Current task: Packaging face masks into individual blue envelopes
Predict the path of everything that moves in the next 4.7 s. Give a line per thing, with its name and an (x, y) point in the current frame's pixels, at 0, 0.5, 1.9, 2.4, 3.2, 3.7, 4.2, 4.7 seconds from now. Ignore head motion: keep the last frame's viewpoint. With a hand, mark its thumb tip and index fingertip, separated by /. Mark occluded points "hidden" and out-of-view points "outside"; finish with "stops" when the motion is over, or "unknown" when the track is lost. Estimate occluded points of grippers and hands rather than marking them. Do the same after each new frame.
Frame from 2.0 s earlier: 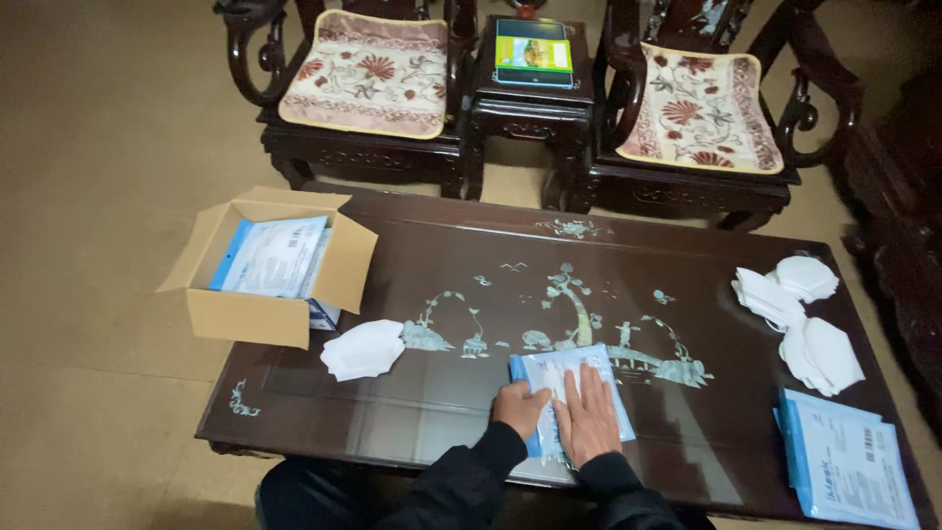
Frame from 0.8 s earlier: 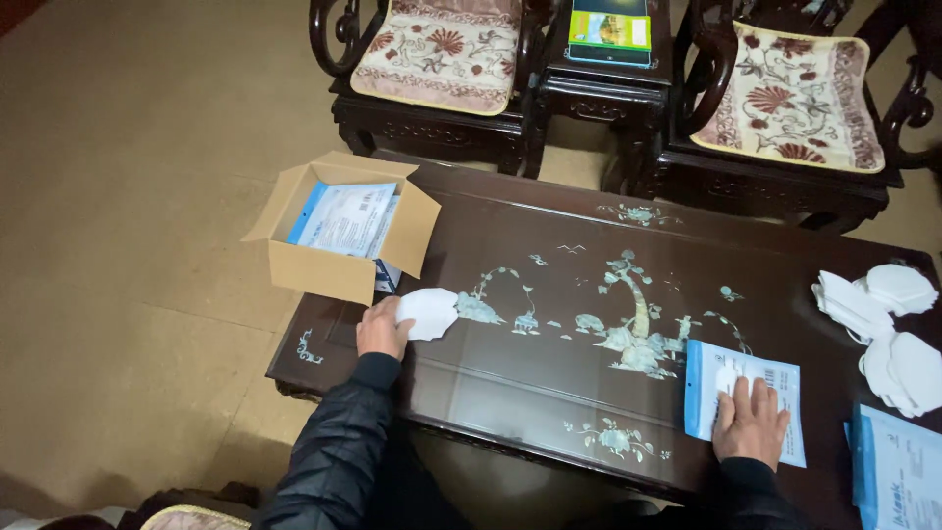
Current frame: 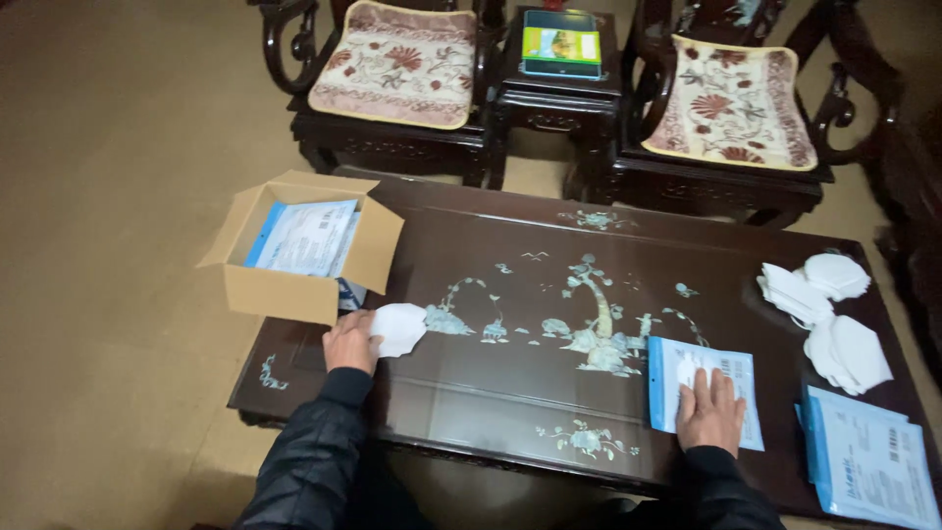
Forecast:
blue mask envelope: (704, 392) (704, 392) (704, 392) (704, 392) (702, 390) (593, 373) (579, 387) (578, 385)
white folded face mask: (393, 328) (390, 327) (547, 346) (540, 375) (537, 373) (549, 388) (541, 399) (559, 386)
left hand: (380, 339)/(375, 313) (394, 337)/(397, 330) (534, 365)/(534, 363) (498, 334)/(528, 347) (538, 358)/(534, 358) (544, 377)/(539, 379) (549, 383)/(536, 382) (582, 369)/(577, 369)
right hand: (684, 389)/(700, 369) (685, 390)/(699, 373) (551, 369)/(552, 372) (553, 369)/(557, 366) (660, 391)/(673, 394) (575, 386)/(579, 391) (588, 381)/(600, 361) (586, 383)/(597, 358)

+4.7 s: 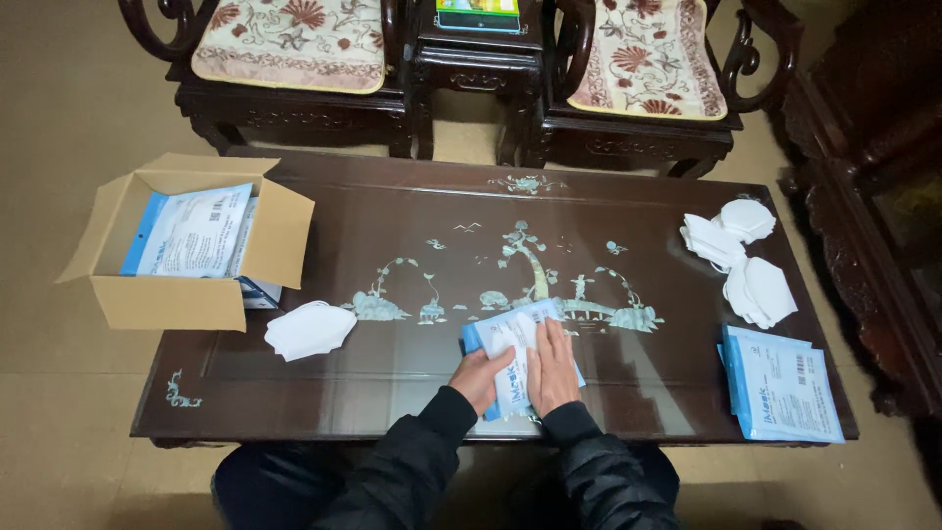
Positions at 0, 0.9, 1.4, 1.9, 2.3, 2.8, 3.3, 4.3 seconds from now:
blue mask envelope: (523, 356) (518, 357) (574, 348) (642, 355) stops
white folded face mask: (309, 330) (309, 330) (309, 330) (314, 331) (306, 329) (308, 328) (382, 335) (483, 324)
left hand: (523, 342)/(520, 342) (512, 350)/(497, 355) (442, 357)/(439, 348) (320, 338)/(325, 321) (306, 340)/(274, 323) (306, 340)/(276, 313) (369, 338)/(365, 332) (478, 347)/(475, 342)
right hand: (531, 353)/(539, 326) (514, 356)/(526, 326) (567, 347)/(586, 324) (637, 350)/(653, 336) (638, 349)/(650, 338) (638, 350)/(651, 336) (632, 351)/(668, 334) (494, 347)/(494, 349)

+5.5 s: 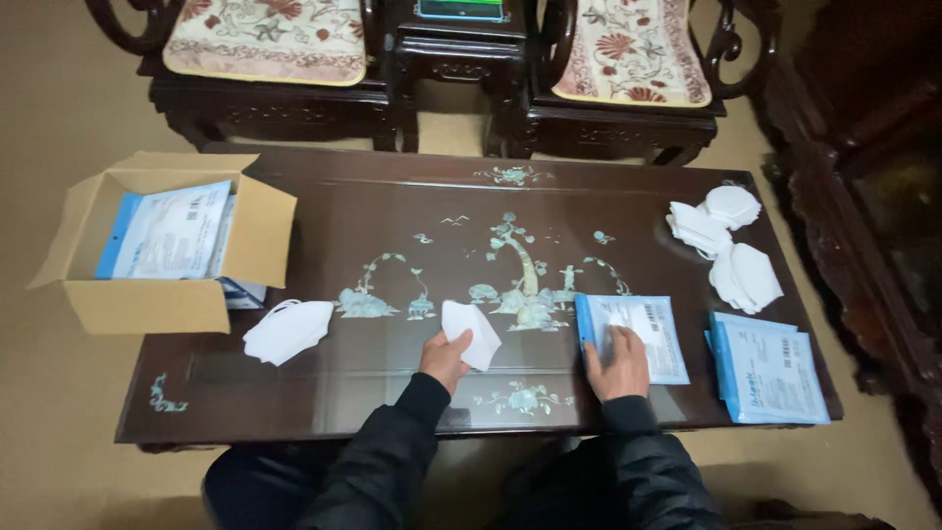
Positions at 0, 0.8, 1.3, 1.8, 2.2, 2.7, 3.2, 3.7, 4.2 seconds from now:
blue mask envelope: (631, 340) (533, 335) (520, 343) (522, 341) (520, 341) (519, 343) (606, 338) (631, 347) (630, 344)
white folded face mask: (469, 333) (490, 348) (489, 351) (504, 341) hidden hidden hidden hidden hidden
left hand: (474, 328)/(465, 326) (487, 349)/(486, 348) (486, 326)/(491, 333) (519, 339)/(505, 342) (510, 336)/(500, 337) (507, 343)/(492, 354) (433, 342)/(433, 331) (426, 341)/(429, 336) (283, 346)/(261, 330)
right hand: (585, 344)/(611, 328) (509, 347)/(514, 350) (526, 339)/(537, 310) (522, 342)/(531, 309) (517, 344)/(526, 310) (511, 346)/(523, 313) (593, 336)/(607, 313) (623, 344)/(629, 326) (621, 343)/(634, 321)

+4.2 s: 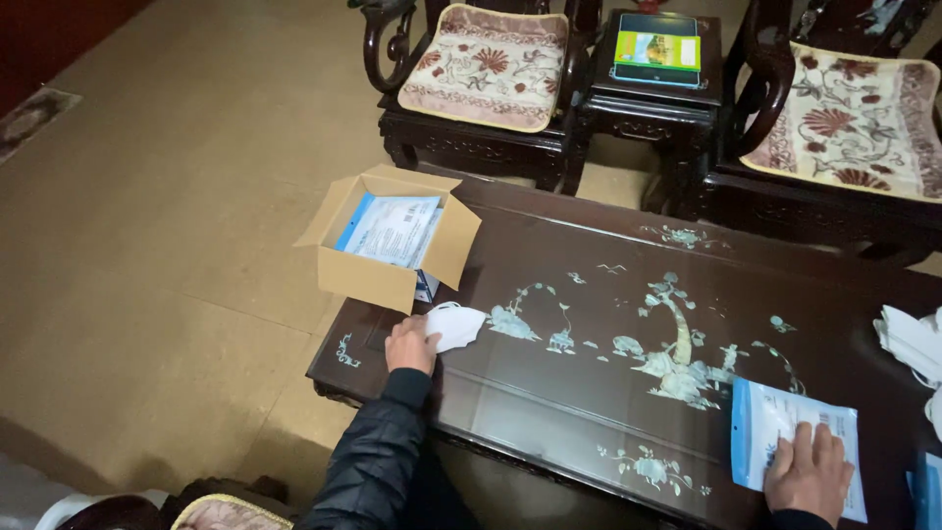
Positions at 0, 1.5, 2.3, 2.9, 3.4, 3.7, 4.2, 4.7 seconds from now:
blue mask envelope: (795, 449) (795, 449) (795, 449) (791, 444) (792, 445) (755, 431) (647, 400) (651, 408)
white folded face mask: (453, 325) (606, 363) (602, 390) (602, 380) (603, 383) (612, 397) (599, 394) (631, 397)
left hand: (437, 335)/(423, 317) (598, 379)/(593, 379) (568, 343)/(589, 355) (602, 372)/(593, 366) (603, 373)/(594, 367) (614, 383)/(608, 378) (600, 391)/(596, 387) (651, 379)/(648, 383)
right hand: (781, 442)/(804, 423) (613, 386)/(614, 390) (619, 390)/(623, 384) (742, 421)/(780, 411) (740, 434)/(758, 439) (721, 429)/(726, 434) (614, 408)/(620, 412) (655, 402)/(674, 377)

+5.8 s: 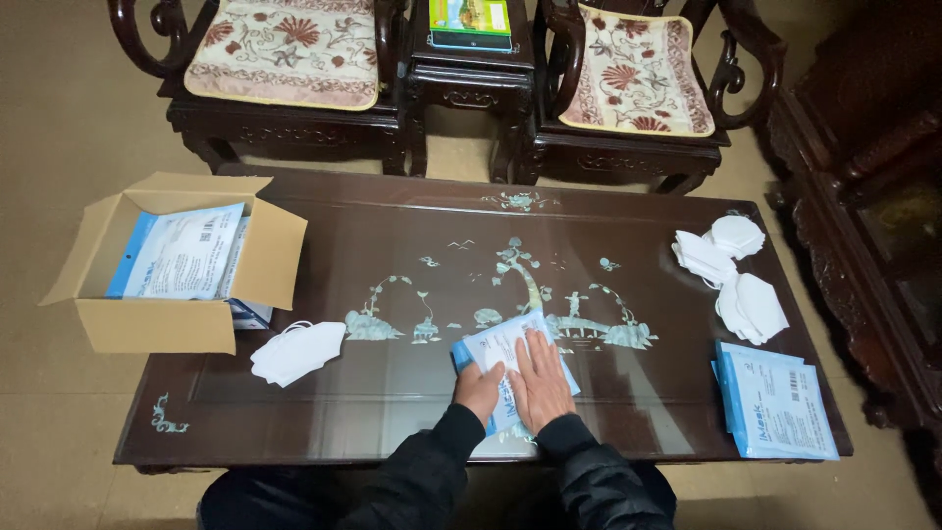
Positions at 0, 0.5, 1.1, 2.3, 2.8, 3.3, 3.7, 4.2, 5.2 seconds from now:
blue mask envelope: (514, 370) (514, 370) (633, 368) stops
white folded face mask: (297, 352) (297, 352) (297, 352) (382, 343) (485, 346) (484, 346) (482, 349) (489, 373) (477, 374)
left hand: (500, 364)/(501, 357) (440, 360)/(437, 354) (433, 364)/(434, 355) (362, 365)/(359, 354) (465, 361)/(465, 352) (479, 357)/(473, 355) (477, 363)/(474, 361) (473, 374)/(477, 369) (476, 359)/(472, 355)
right hand: (513, 373)/(519, 338) (503, 374)/(518, 337) (619, 367)/(636, 343) (621, 366)/(636, 344) (618, 371)/(647, 348) (482, 361)/(487, 369) (489, 364)/(490, 371) (510, 353)/(493, 358) (561, 348)/(569, 345)

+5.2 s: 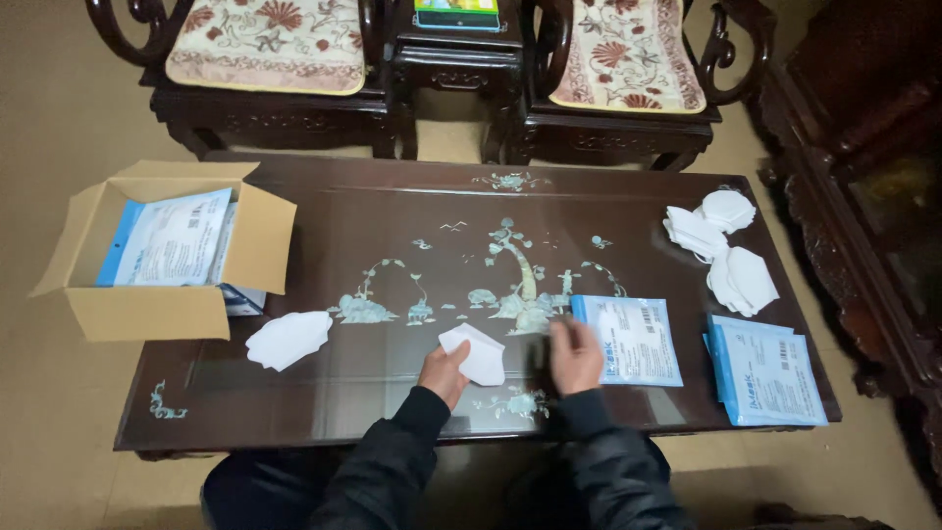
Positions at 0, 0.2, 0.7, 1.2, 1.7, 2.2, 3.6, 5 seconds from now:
blue mask envelope: (627, 340) (625, 341) (620, 342) (515, 346) (512, 351) (509, 352) (621, 344) (625, 345)
left hand: (472, 339)/(468, 336) (474, 340)/(470, 337) (482, 340)/(479, 342) (484, 347)/(463, 342) (479, 325)/(495, 336) (502, 344)/(488, 345) (440, 346)/(435, 336) (286, 354)/(255, 328)
right hand: (556, 326)/(563, 323) (591, 339)/(616, 325) (590, 345)/(597, 346) (495, 363)/(499, 367) (514, 347)/(525, 316) (503, 350)/(512, 318) (609, 341)/(621, 320) (615, 341)/(629, 319)

